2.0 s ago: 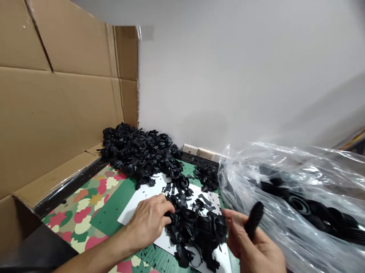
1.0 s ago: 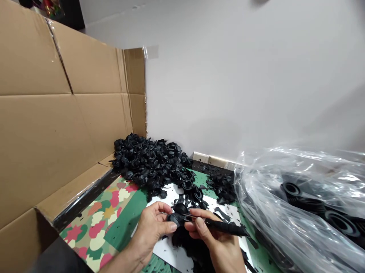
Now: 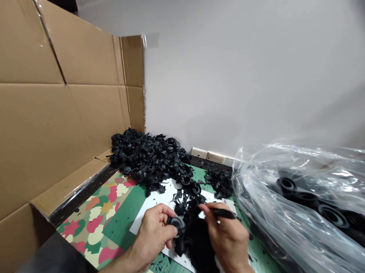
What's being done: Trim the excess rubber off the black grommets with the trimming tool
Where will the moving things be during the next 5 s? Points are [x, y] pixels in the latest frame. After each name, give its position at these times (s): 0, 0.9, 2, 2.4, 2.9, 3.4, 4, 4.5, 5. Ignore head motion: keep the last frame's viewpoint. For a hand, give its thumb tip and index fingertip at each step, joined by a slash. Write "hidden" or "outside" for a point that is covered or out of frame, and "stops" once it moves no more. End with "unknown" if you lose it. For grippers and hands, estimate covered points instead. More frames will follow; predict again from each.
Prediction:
black ribbed rubber grommet: [179, 228] [178, 221] [179, 226] [174, 219] [176, 220] [176, 221] [180, 231] [177, 226] [176, 227]
black-handled trimming tweezers: [218, 213] [210, 225] [225, 217] [221, 215] [212, 224] [214, 224] [226, 217] [212, 221] [204, 236]
left hand: [178, 227]/[175, 216] [187, 228]/[178, 217] [177, 218]/[171, 213] [175, 217]/[167, 211] [183, 224]/[171, 216] [185, 230]/[174, 219] [183, 237]/[177, 227] [185, 233]/[177, 226] [186, 238]/[178, 229]
right hand: [200, 207]/[199, 210] [189, 215]/[187, 219] [205, 210]/[203, 214] [197, 210]/[196, 211] [185, 219]/[184, 219] [188, 218]/[188, 216] [202, 209]/[200, 211] [188, 218]/[188, 217] [187, 222]/[183, 225]

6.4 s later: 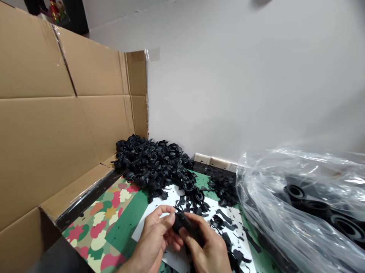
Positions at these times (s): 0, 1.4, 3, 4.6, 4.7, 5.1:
black ribbed rubber grommet: [180, 224] [163, 234] [152, 221] [153, 222] stops
black-handled trimming tweezers: [193, 231] [171, 256] [210, 227] [202, 228] [200, 228] [195, 225]
left hand: [179, 212]/[175, 213] [164, 220]/[163, 223] [149, 200]/[147, 224] [144, 209]/[159, 223] [145, 209]/[158, 226] [147, 209]/[159, 242]
right hand: [184, 227]/[183, 219] [172, 238]/[165, 238] [206, 220]/[204, 224] [187, 222]/[185, 222] unknown

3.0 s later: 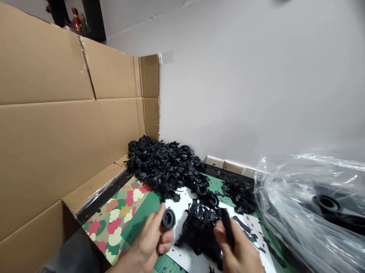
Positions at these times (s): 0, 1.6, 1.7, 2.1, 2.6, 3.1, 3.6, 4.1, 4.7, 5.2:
black ribbed rubber grommet: [168, 220] [168, 221] [168, 221] [170, 222] [172, 224] [176, 230] [171, 229] [167, 219] [172, 223] [177, 229]
black-handled trimming tweezers: [228, 231] [220, 232] [218, 231] [213, 228] [204, 228] [190, 232] [211, 226] [208, 232] [194, 239] [169, 264]
left hand: [165, 199]/[162, 223] [159, 207]/[175, 223] [159, 207]/[174, 226] [161, 208]/[176, 241] [166, 206]/[176, 232] [177, 227]/[180, 226] [165, 220]/[177, 224] [159, 204]/[169, 226] [164, 204]/[172, 231] [175, 208]/[173, 230]
right hand: [225, 223]/[221, 228] [204, 224]/[201, 224] unknown

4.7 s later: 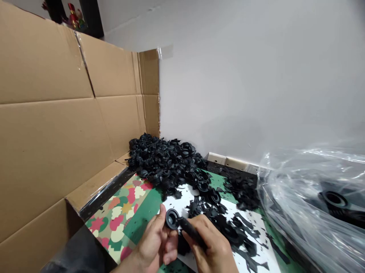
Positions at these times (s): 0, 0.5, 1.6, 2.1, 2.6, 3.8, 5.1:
black ribbed rubber grommet: [172, 220] [178, 226] [179, 225] [181, 229] [190, 223] [190, 222] [184, 227]
black-handled trimming tweezers: [194, 235] [170, 260] [182, 257] [198, 243] [213, 229] [217, 223] [209, 222]
left hand: [164, 201]/[173, 228] [175, 205]/[174, 226] [172, 202]/[178, 228] [174, 203]/[177, 233] [177, 203]/[191, 235] [199, 232]/[193, 222] [185, 226]/[187, 223]
right hand: [189, 230]/[179, 230] [187, 240]/[180, 246] [188, 241]/[179, 235] unknown

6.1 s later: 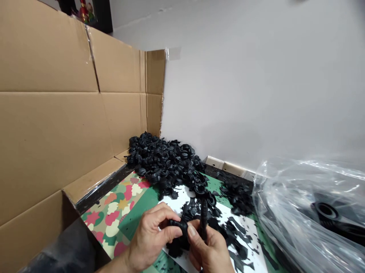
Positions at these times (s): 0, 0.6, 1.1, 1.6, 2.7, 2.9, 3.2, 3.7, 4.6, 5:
black ribbed rubber grommet: [179, 227] [175, 227] [174, 231] [180, 243] [176, 235] [181, 243] [178, 237] [177, 236] [178, 238] [182, 252]
black-handled trimming tweezers: [204, 224] [234, 232] [219, 233] hidden hidden [236, 251] [240, 233] [225, 237] [218, 237] [226, 248]
left hand: [182, 229]/[182, 225] [178, 226]/[179, 225] [183, 231]/[181, 231] [182, 238]/[183, 240] [182, 233]/[181, 234] [184, 242]/[183, 242] [183, 236]/[181, 234] [181, 234]/[181, 235] [178, 237]/[182, 243] [184, 246]/[185, 249]
right hand: [187, 223]/[186, 235] [217, 225]/[205, 215] [203, 228]/[198, 226] unknown

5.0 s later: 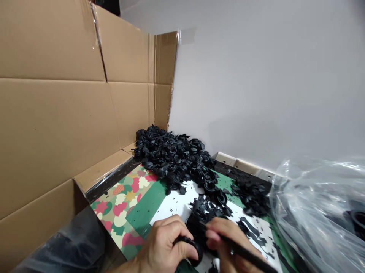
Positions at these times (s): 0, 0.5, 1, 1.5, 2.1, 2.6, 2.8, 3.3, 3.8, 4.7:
black ribbed rubber grommet: [190, 247] [184, 234] [186, 235] [191, 247] [183, 235] [182, 226] [186, 226] [188, 226] [190, 227] [187, 223]
black-handled trimming tweezers: [240, 250] [234, 235] [232, 239] [227, 260] [241, 232] [230, 230] [226, 230] [216, 228] stops
left hand: [192, 242]/[193, 245] [186, 234]/[187, 238] [186, 235]/[187, 243] [193, 246]/[191, 252] [187, 239]/[185, 235] [191, 226]/[180, 222] [195, 235]/[186, 219] [189, 238]/[190, 216] [194, 238]/[189, 220] [192, 229]/[190, 215]
right hand: [210, 231]/[208, 231] [212, 231]/[208, 229] [207, 234]/[202, 231] [207, 238]/[199, 235] [222, 228]/[215, 227] unknown

